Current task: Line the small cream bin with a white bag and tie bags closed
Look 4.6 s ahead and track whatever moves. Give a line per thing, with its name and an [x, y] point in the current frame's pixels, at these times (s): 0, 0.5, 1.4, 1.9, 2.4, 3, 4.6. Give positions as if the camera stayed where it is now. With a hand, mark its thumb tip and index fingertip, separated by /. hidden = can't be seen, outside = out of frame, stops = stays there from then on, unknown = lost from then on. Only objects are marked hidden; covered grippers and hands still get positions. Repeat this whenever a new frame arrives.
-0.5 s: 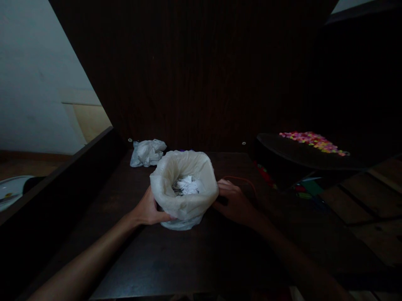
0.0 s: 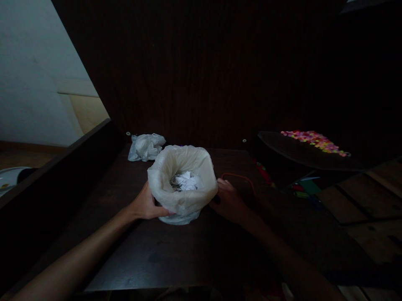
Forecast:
white plastic bag with paper scraps: [182, 184] [182, 181] [183, 179] [188, 178] [179, 173] [176, 165] hidden
right hand: [209, 198]/[205, 194] [208, 196]/[204, 192] [220, 184]/[217, 185] [219, 161]/[215, 162] [194, 140]/[189, 145] [180, 162]/[181, 122] [206, 207]/[192, 185]

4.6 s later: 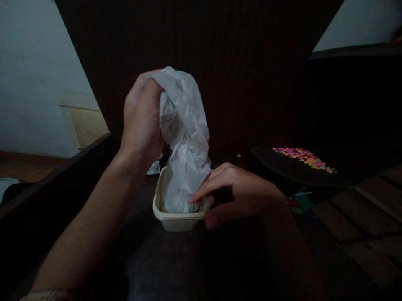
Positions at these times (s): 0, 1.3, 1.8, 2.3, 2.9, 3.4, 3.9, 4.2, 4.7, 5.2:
white plastic bag with paper scraps: hidden [185, 176] [186, 171] [193, 160] [199, 151] [202, 158] [193, 168] [189, 183] stops
right hand: [201, 230]/[187, 206] [213, 149]/[210, 145] [195, 150]/[188, 165] [206, 141]/[200, 135] [203, 144]/[208, 133] [253, 127]/[241, 126] [214, 173]/[200, 138] [205, 170]/[182, 137] [213, 164]/[192, 136] [230, 160]/[210, 150]

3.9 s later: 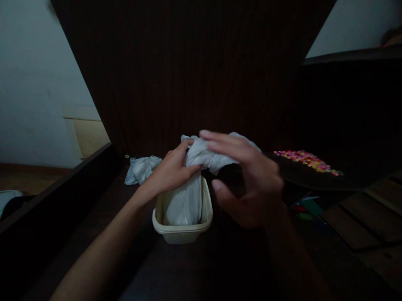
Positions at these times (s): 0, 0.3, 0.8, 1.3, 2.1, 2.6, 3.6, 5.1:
white plastic bag with paper scraps: [193, 176] [191, 191] [193, 193] [190, 193] [190, 195] [187, 200] stops
left hand: [201, 164]/[202, 145] [205, 176]/[205, 139] [202, 177]/[207, 158] [197, 177]/[210, 174] [205, 174]/[209, 171] [213, 175]/[196, 186] [211, 169]/[205, 180] [211, 171]/[202, 182]
right hand: [214, 182]/[199, 148] [206, 177]/[182, 145] [214, 171]/[192, 144] [232, 166]/[211, 157] [224, 167]/[202, 149] [221, 159]/[216, 165] [213, 169]/[195, 164] [210, 177]/[210, 177]

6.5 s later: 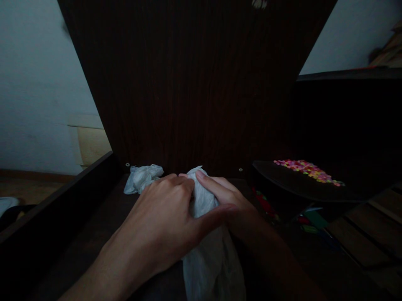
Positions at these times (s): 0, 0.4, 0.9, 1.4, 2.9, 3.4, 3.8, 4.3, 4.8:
white plastic bag with paper scraps: [209, 236] [201, 239] [197, 239] [186, 223] [186, 204] [192, 198] [189, 199] [188, 208] [188, 203]
left hand: [235, 204]/[199, 201] [205, 205]/[207, 192] [206, 203]/[212, 190] [193, 212]/[193, 201] [197, 167]/[194, 179] [200, 185]/[193, 169] [198, 191]/[190, 175] [199, 190]/[196, 176] unknown
right hand: [195, 169]/[188, 178] [197, 174]/[190, 180] [208, 177]/[213, 163] [216, 185]/[211, 173] [188, 184]/[194, 181] [191, 186]/[204, 179] [188, 188]/[194, 176] [186, 201]/[184, 185] [197, 199]/[195, 184]

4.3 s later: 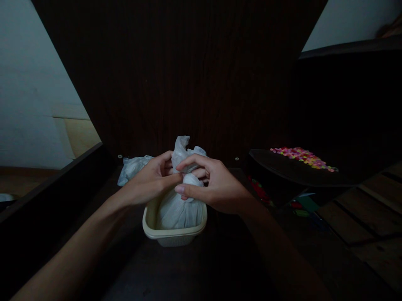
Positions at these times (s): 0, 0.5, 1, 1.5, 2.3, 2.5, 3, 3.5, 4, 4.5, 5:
white plastic bag with paper scraps: [181, 196] [180, 192] [180, 185] [179, 182] [182, 195] [182, 197] stops
right hand: [178, 190]/[176, 174] [190, 187]/[188, 172] [191, 180]/[191, 164] [195, 181]/[192, 167] [198, 179]/[196, 172] [198, 179]/[196, 169] [197, 178]/[191, 169] [196, 177]/[186, 170] [197, 179]/[189, 173] [196, 181]/[188, 170] [198, 181]/[180, 166]

